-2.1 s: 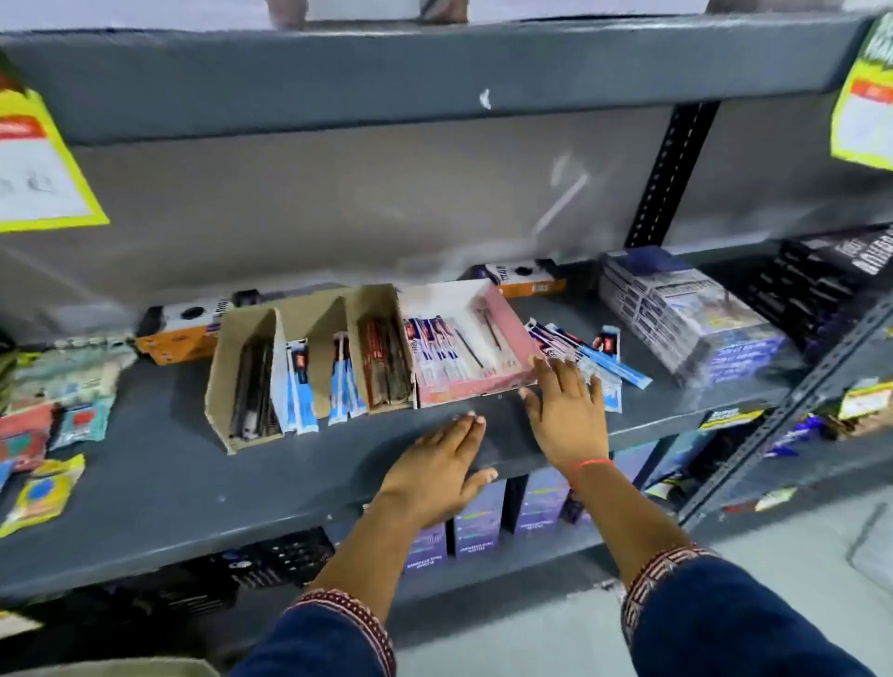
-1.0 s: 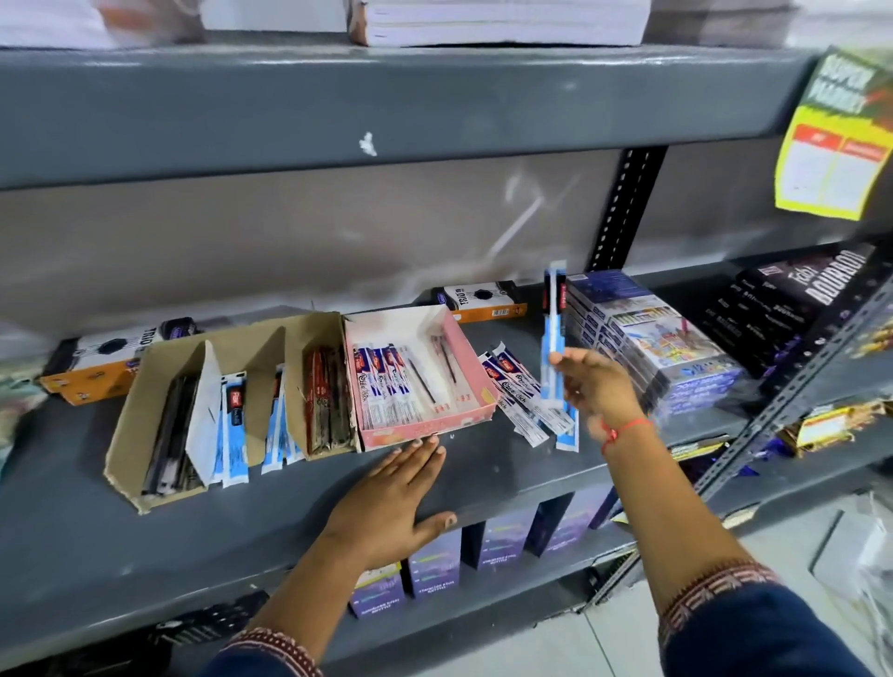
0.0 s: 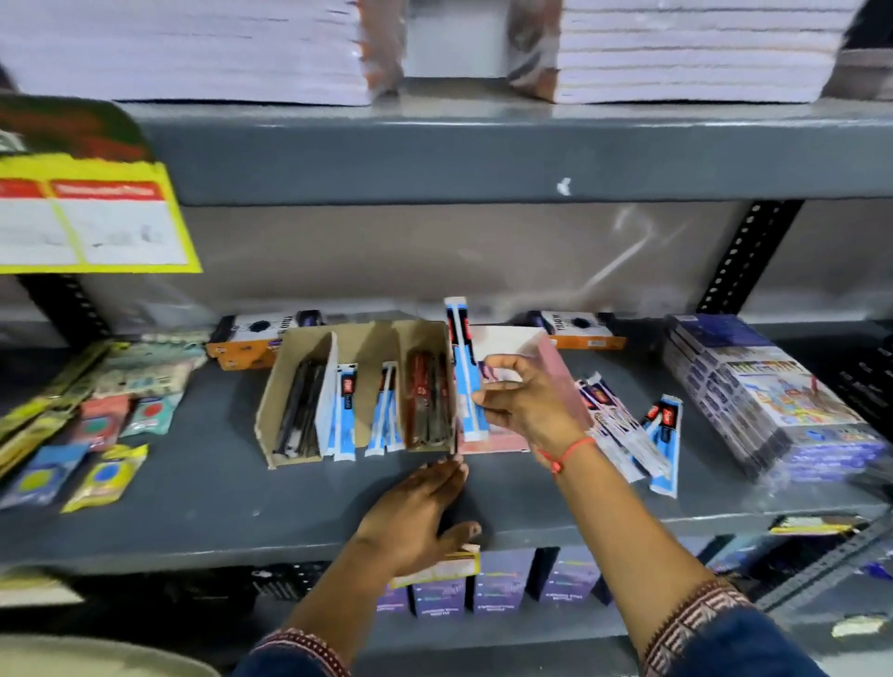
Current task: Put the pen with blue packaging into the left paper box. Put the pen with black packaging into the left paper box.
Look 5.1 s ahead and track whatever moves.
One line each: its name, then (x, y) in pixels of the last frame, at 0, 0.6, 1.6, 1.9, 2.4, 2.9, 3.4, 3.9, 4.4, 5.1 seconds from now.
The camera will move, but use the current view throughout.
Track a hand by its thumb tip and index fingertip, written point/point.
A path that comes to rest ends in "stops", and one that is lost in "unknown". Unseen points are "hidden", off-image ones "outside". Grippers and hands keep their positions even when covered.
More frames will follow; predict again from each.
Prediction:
pen in blue packaging: (465, 368) (339, 407) (355, 406) stops
pen in blue and black packaging: (667, 444) (667, 444) (667, 444) (668, 443) (669, 442) (648, 444) (661, 446) (631, 375) (532, 380) (353, 405)
left hand: (478, 517)/(467, 450) (345, 527)/(338, 484) (464, 523)/(454, 461) (532, 514)/(518, 451) (537, 517)/(524, 450) (537, 517)/(525, 450) (538, 517)/(524, 450) (538, 521)/(521, 450) (491, 501)/(482, 448) (293, 498)/(287, 497)
right hand: (475, 401)/(486, 372) (352, 406)/(358, 387) (496, 380)/(486, 362) (650, 428)/(648, 408) (671, 449)/(674, 458) (657, 441)/(666, 450) (659, 440)/(670, 448) (620, 394)/(628, 382) (531, 389)/(536, 374) (370, 388)/(371, 389)

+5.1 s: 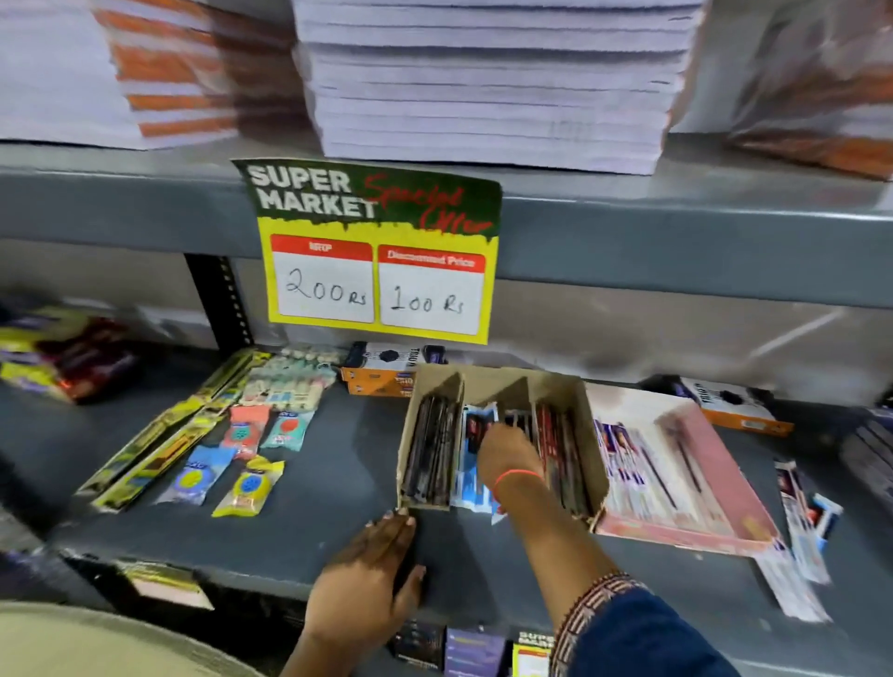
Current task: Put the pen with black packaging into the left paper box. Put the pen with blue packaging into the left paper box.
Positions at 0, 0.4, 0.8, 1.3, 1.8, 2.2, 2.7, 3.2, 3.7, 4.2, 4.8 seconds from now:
pen in blue packaging: (822, 522) (822, 522) (822, 522) (822, 522) (813, 548) (808, 555) (809, 559) (846, 497) (807, 480) (544, 454) (504, 452)
left hand: (423, 554)/(406, 545) (421, 578)/(411, 552) (511, 617)/(488, 550) (662, 622)/(647, 547) (663, 619)/(648, 544) (663, 663)/(639, 602) (668, 635)/(647, 564) (664, 637)/(646, 563) (661, 620)/(643, 543) (489, 579)/(471, 552) (464, 588)/(462, 566)
right hand: (499, 442)/(495, 441) (503, 441)/(495, 436) (604, 436)/(591, 418) (833, 559)/(843, 548) (822, 537)/(825, 536) (826, 551)/(828, 549) (807, 562)/(817, 576) (834, 514)/(858, 492) (798, 509)/(819, 480) (553, 466)/(551, 460) (508, 461)/(495, 449)

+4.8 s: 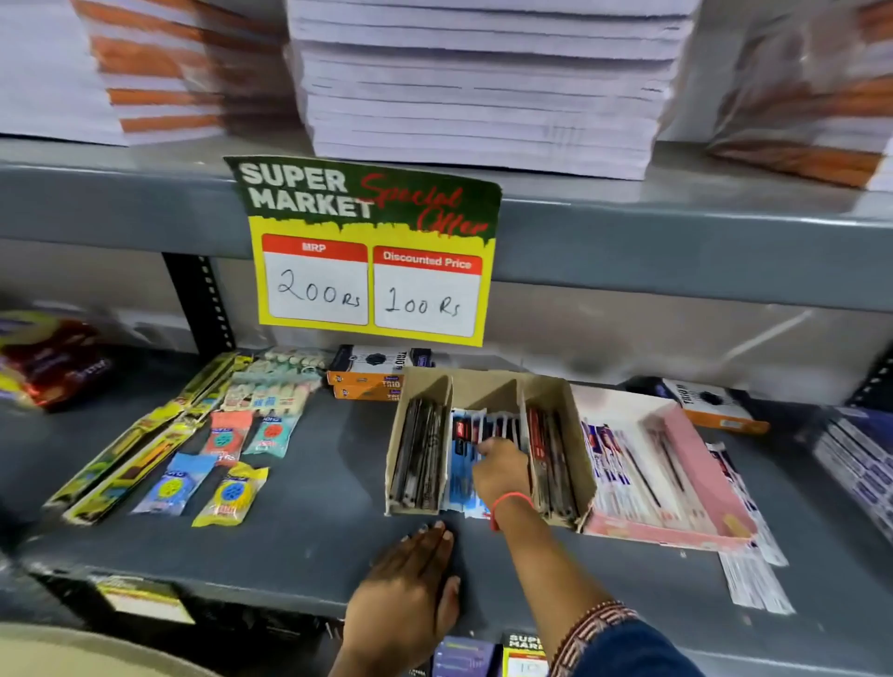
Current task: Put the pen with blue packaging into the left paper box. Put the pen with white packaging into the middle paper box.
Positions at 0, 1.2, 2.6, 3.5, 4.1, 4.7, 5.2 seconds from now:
pen in white packaging: (746, 503) (747, 499) (799, 488) (627, 467) (616, 468) stops
pen in white packaging: (760, 565) (760, 565) (760, 565) (760, 565) (760, 565) (818, 510) (814, 503)
left hand: (453, 592)/(450, 569) (675, 624)/(646, 543) (681, 613)/(618, 586) (619, 635)/(571, 598) (632, 619)/(579, 616) outside/(656, 614) outside/(654, 607)
right hand: (495, 463)/(482, 451) (772, 533)/(778, 535) (790, 552)/(798, 550) (635, 488)/(624, 484) (794, 552)/(789, 551) (802, 567)/(824, 563) (792, 558)/(812, 555)

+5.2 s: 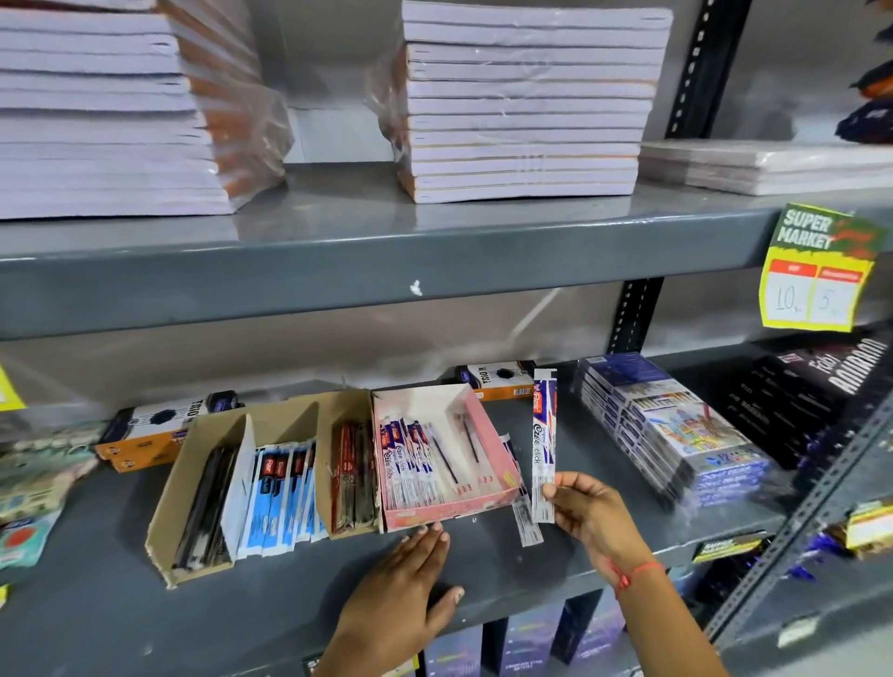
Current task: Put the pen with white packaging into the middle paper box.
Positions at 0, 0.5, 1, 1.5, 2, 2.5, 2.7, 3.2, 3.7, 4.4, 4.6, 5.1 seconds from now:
pen in white packaging: (543, 445) (439, 441) (422, 459) (422, 459) (422, 459) (422, 459) (422, 459) (422, 459) (422, 459) (422, 459) (422, 459) hidden
pen in white packaging: (520, 498) (521, 494) (521, 490) (522, 486) (542, 456) (521, 437) (468, 422) (433, 455) (439, 455) (443, 460) (443, 460) hidden
left hand: (468, 636)/(453, 577) (425, 619)/(416, 569) (430, 606)/(420, 550) (422, 628)/(412, 569) (418, 619)/(408, 568) (421, 637)/(413, 579) (429, 625)/(418, 567) (421, 624)/(411, 568) (425, 628)/(416, 570) (422, 627)/(416, 568) stops
right hand: (539, 495)/(546, 489) (457, 467)/(449, 450) (487, 446)/(469, 432) (543, 510)/(540, 495) (539, 509)/(542, 495) (521, 486)/(523, 474) (476, 462)/(478, 448) (450, 465)/(441, 467) (468, 465)/(466, 459) (475, 462)/(477, 455) (481, 457)/(477, 448) (396, 490)/(391, 454)

